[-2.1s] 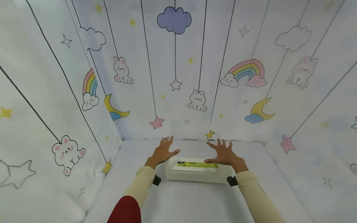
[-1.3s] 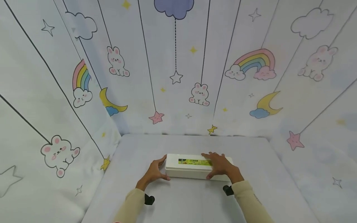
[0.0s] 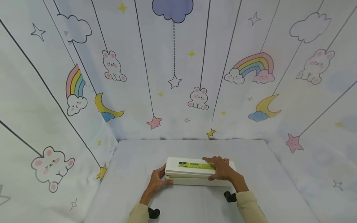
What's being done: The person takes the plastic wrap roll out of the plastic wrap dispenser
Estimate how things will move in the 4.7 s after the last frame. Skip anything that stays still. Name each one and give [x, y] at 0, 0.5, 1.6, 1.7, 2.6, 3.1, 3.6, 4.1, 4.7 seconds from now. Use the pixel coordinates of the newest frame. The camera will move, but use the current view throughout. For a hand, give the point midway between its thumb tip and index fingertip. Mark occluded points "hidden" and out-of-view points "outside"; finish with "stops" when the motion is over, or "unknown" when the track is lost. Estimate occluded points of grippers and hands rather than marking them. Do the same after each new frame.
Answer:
white dispenser lid with green label: [201, 165] [205, 164] [213, 164] [214, 165] [219, 166] [224, 168] [230, 168] [233, 168] [238, 170]
right hand: [207, 170] [210, 168] [219, 168] [220, 168] [225, 171] [229, 173] [236, 172] [239, 174] [243, 176]

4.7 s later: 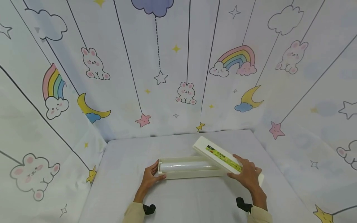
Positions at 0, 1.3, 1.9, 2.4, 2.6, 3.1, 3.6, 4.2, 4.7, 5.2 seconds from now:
white dispenser lid with green label: [227, 160] [233, 160] [235, 160] [237, 161] [238, 161] [240, 162] [242, 163] [246, 164] [248, 165] [250, 166]
right hand: [232, 165] [238, 166] [240, 167] [243, 168] [243, 168] [245, 169] [248, 170] [250, 171] [253, 172] [255, 173]

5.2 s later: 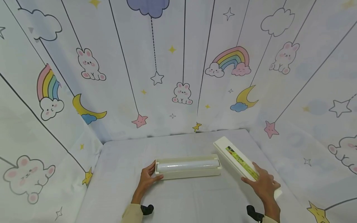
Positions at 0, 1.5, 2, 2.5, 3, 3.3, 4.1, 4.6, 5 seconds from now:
white dispenser lid with green label: [245, 165] [247, 170] [247, 171] [247, 172] [247, 174] [247, 174] [247, 176] stops
right hand: [250, 172] [253, 176] [253, 178] [253, 178] [253, 180] [253, 181] [252, 183] stops

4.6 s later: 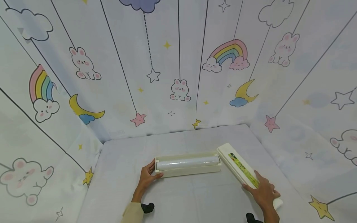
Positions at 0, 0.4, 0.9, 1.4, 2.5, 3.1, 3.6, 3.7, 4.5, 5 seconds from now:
white dispenser lid with green label: [247, 172] [247, 173] [246, 174] [246, 174] [245, 174] [244, 175] [244, 175] [244, 175] [239, 174] [239, 174]
right hand: [252, 179] [252, 181] [251, 181] [251, 182] [250, 182] [250, 182] [250, 182] [249, 182] [237, 162] [220, 156]

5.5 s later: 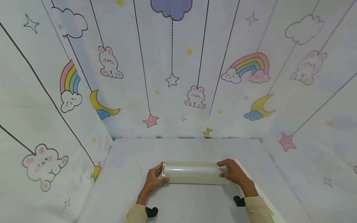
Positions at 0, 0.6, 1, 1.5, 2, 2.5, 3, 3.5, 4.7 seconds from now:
plastic wrap roll: [195, 171] [195, 171] [195, 171] [194, 171] [195, 169] [195, 166] [195, 162] [195, 159] [197, 154]
right hand: [220, 171] [215, 173] [214, 173] [215, 173] [216, 172] [217, 170] [216, 166] [217, 163] [217, 157]

